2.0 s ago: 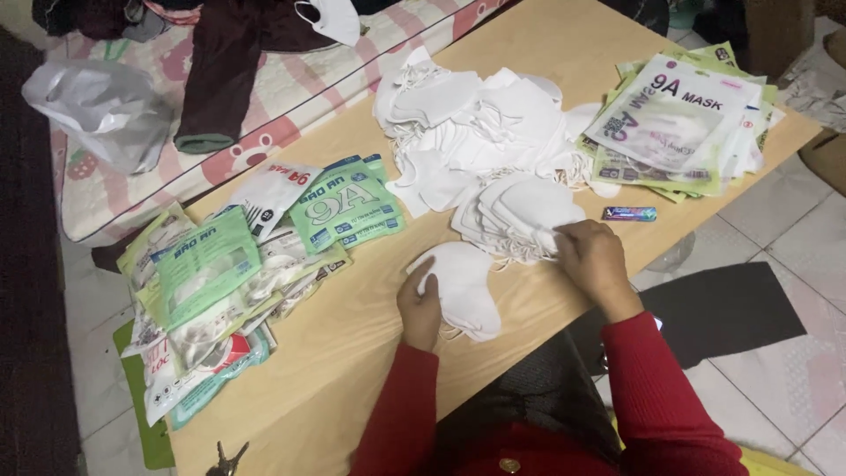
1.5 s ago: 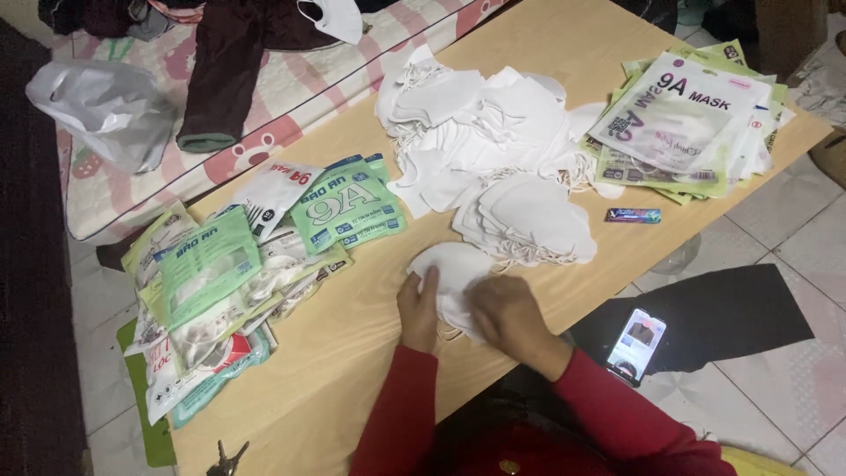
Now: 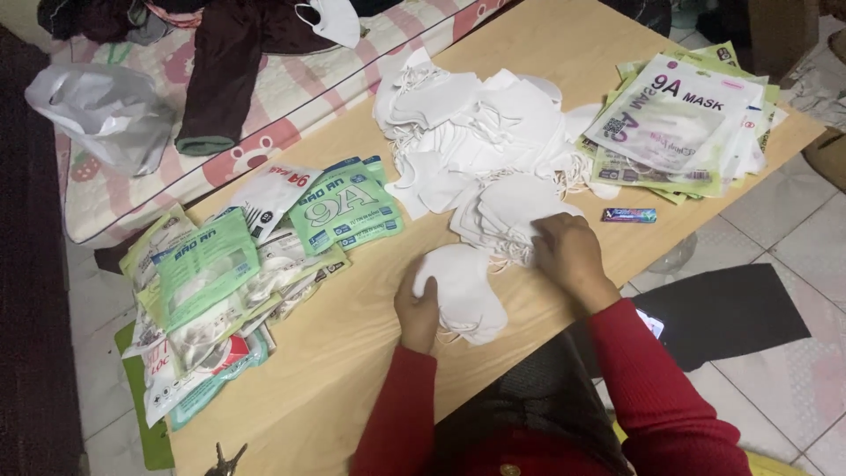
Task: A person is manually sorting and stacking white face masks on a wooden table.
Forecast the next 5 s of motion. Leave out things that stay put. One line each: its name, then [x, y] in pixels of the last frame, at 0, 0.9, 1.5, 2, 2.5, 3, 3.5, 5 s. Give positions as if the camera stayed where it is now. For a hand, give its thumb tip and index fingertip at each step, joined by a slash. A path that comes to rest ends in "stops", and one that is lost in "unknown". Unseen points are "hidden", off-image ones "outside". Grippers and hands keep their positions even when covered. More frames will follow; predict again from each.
white face mask: [529, 208] [458, 281] [458, 281] hidden hidden hidden hidden hidden
white face mask: hidden [532, 209] [532, 200] [455, 277] [461, 282] hidden hidden hidden
white face mask: hidden hidden hidden [537, 214] [524, 213] [459, 277] [461, 278] hidden
white face mask: hidden hidden hidden hidden hidden [537, 212] [528, 203] [469, 282]
left hand: [434, 279]/[420, 258] [439, 279]/[393, 253] [436, 278]/[431, 262] [436, 277]/[427, 261] [432, 278]/[431, 263] [442, 280]/[403, 253] [439, 281]/[439, 269] [441, 277]/[444, 267]
right hand: [538, 241]/[535, 225] [527, 250]/[521, 231] [547, 225]/[548, 220] [483, 292]/[475, 285] [546, 239]/[544, 227] [490, 291]/[480, 280] [542, 232]/[540, 223] [510, 260]/[504, 252]

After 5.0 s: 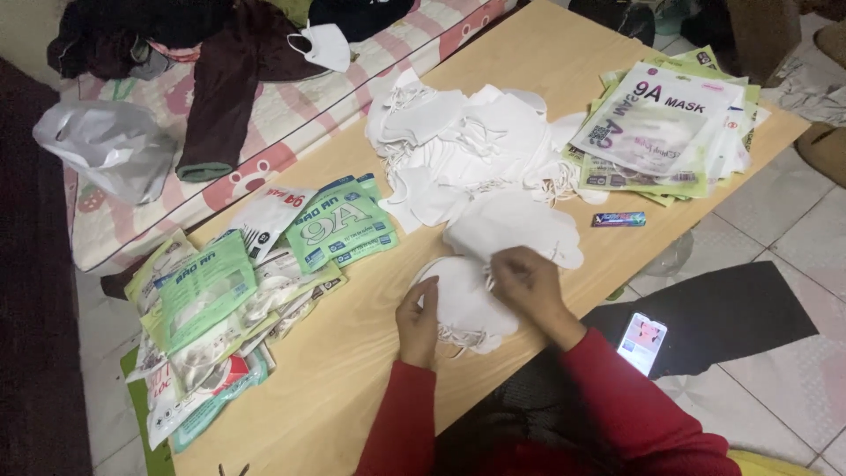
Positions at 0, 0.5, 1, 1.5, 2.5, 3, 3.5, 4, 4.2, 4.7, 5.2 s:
white face mask: [492, 234] [487, 254] [451, 275] [463, 279] hidden hidden hidden hidden hidden hidden hidden
white face mask: hidden [525, 222] [525, 222] [519, 216] [467, 278] hidden hidden hidden hidden hidden hidden
white face mask: hidden hidden hidden hidden [518, 213] [466, 265] [465, 277] [465, 277] hidden hidden hidden
white face mask: hidden hidden hidden hidden hidden [523, 215] [514, 211] [491, 231] [457, 272] [470, 278] hidden
white face mask: hidden hidden hidden hidden hidden hidden hidden hidden [519, 216] [521, 217] [462, 274]
left hand: [432, 286]/[435, 276] [435, 287]/[430, 269] [430, 290]/[407, 263] [436, 291]/[440, 278] [440, 290]/[429, 268] [426, 279]/[436, 271] [439, 290]/[431, 268] [436, 281]/[440, 274] [436, 280]/[440, 273] [439, 290]/[432, 269] [446, 281]/[445, 279]
right hand: [498, 265]/[493, 258] [514, 256]/[507, 254] [459, 312]/[453, 306] [521, 247]/[517, 235] [516, 247]/[517, 231] [474, 279]/[473, 271] [515, 247]/[514, 229] [495, 254]/[497, 256] [458, 308]/[459, 304] [526, 244]/[525, 234] [453, 316]/[449, 308]

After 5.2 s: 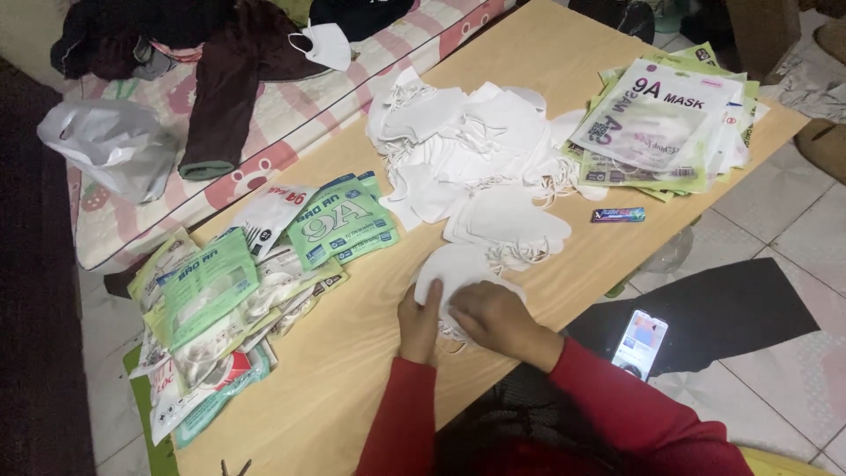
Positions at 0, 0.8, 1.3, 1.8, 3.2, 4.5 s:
white face mask: [513, 216] [498, 223] [468, 278] [468, 278] hidden hidden
white face mask: hidden hidden [503, 210] [498, 216] [457, 273] [467, 275]
left hand: [444, 280]/[443, 279] [441, 286]/[441, 277] [443, 287]/[427, 272] [439, 284]/[443, 277] [442, 281]/[443, 284] [442, 292]/[398, 264]
right hand: [452, 315]/[448, 308] [505, 256]/[509, 226] [502, 246]/[497, 231] [515, 232]/[516, 224] [462, 315]/[462, 309] [496, 247]/[493, 222]

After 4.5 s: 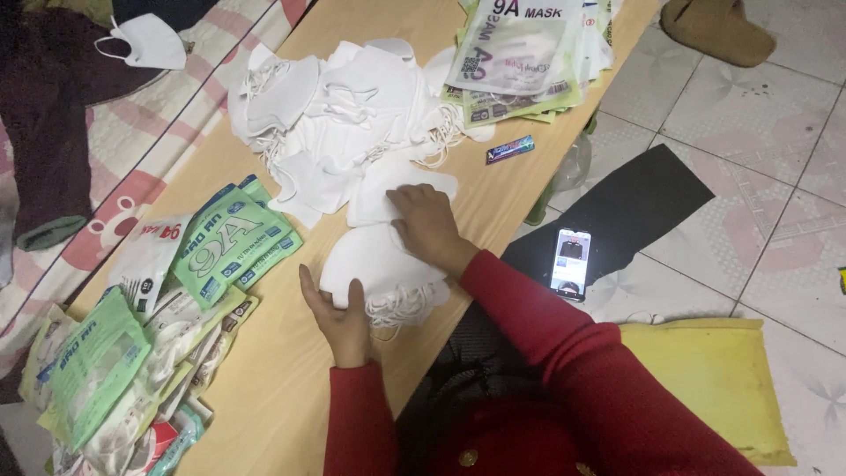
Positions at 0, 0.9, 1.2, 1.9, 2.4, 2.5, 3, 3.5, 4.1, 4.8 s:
white face mask: [394, 189] [364, 260] [373, 264] hidden hidden hidden hidden hidden hidden hidden
white face mask: hidden [389, 194] [375, 194] [347, 260] [356, 259] [357, 261] [355, 263] [359, 263] hidden hidden
white face mask: hidden hidden hidden [379, 215] [379, 215] [379, 215] [379, 215] [377, 217] [362, 224] [360, 255]
left hand: [353, 288]/[296, 275] [344, 274]/[344, 266] [331, 281]/[333, 271] [309, 275]/[325, 262] [345, 274]/[343, 267] [346, 275]/[343, 268] [344, 276]/[344, 271] [342, 278]/[342, 270] [341, 276]/[335, 262] [342, 281]/[324, 271]
right hand: [399, 222]/[388, 196] [372, 304]/[369, 300] [405, 219]/[394, 192] [370, 291]/[365, 284] [389, 282]/[388, 275] [390, 281]/[388, 277] [388, 282]/[389, 279] [406, 242]/[405, 239] [387, 222]/[387, 199] [425, 194]/[423, 173]

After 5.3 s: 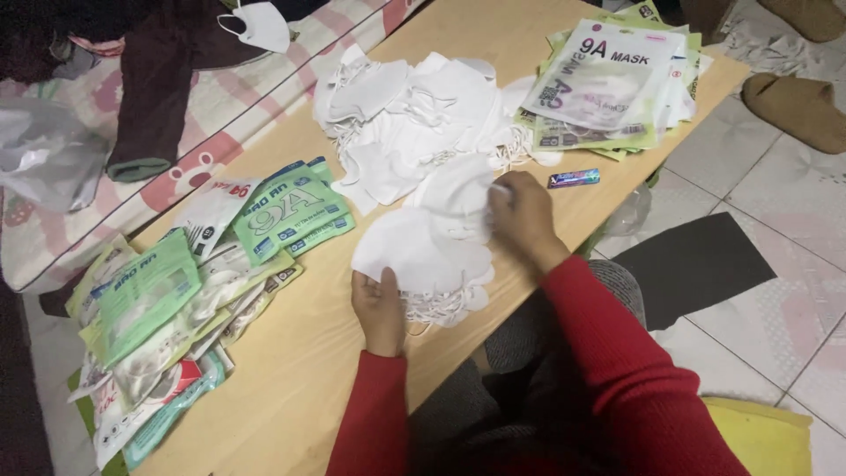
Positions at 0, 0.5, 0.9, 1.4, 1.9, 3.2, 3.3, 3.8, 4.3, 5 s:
white face mask: [459, 188] [394, 259] [418, 251] [417, 254] [413, 256] hidden hidden hidden hidden hidden
white face mask: hidden [463, 209] [460, 202] [455, 200] [458, 195] [404, 259] [399, 257] [409, 254] hidden hidden
white face mask: hidden hidden hidden hidden hidden [459, 202] [459, 202] [467, 178] [414, 254] [404, 252]
white face mask: hidden hidden hidden hidden hidden hidden hidden hidden [437, 198] [487, 213]
left hand: [387, 272]/[375, 260] [386, 270]/[389, 256] [370, 260]/[382, 245] [384, 261]/[386, 253] [386, 263]/[383, 252] [405, 274]/[340, 254] [404, 276]/[341, 252] [396, 266]/[390, 264] [392, 264]/[382, 259] [398, 268]/[397, 256]
right hand: [493, 193]/[495, 185] [436, 274]/[437, 261] [488, 209]/[502, 188] [484, 212]/[489, 205] [496, 204]/[497, 200] [444, 267]/[443, 262] [468, 227]/[467, 219] [504, 189]/[507, 183] [476, 212]/[479, 207] [507, 204]/[508, 203]

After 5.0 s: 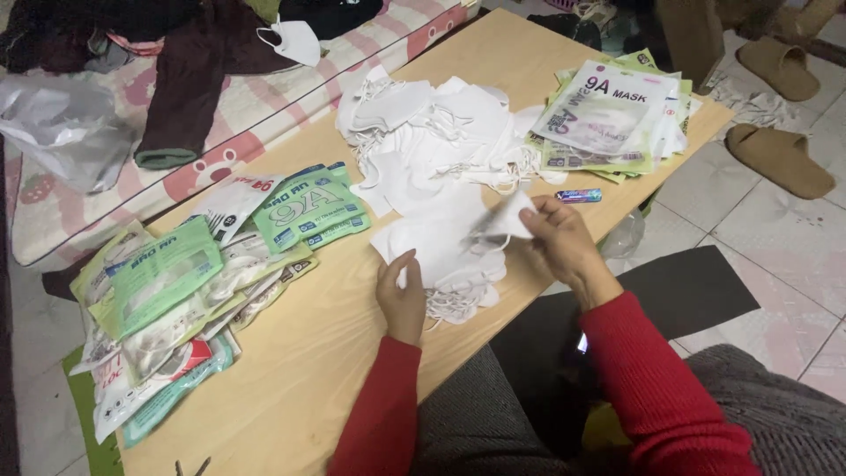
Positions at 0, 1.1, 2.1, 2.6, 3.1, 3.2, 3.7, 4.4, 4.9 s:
white face mask: [502, 218] [423, 253] [437, 269] hidden hidden hidden hidden hidden hidden
white face mask: hidden [464, 212] [462, 194] [426, 256] stops
left hand: [416, 263]/[416, 252] [416, 257]/[402, 245] [415, 261]/[409, 256] [406, 259]/[399, 246] [411, 253]/[395, 247] [409, 251]/[394, 244] [418, 253]/[405, 246] stops
right hand: [522, 211]/[522, 211] [455, 253]/[451, 252] [497, 217]/[499, 216] [468, 244]/[467, 239] [496, 234]/[492, 232] [505, 236]/[501, 231] [502, 192]/[498, 184] [452, 173]/[445, 168] [453, 154]/[450, 147]

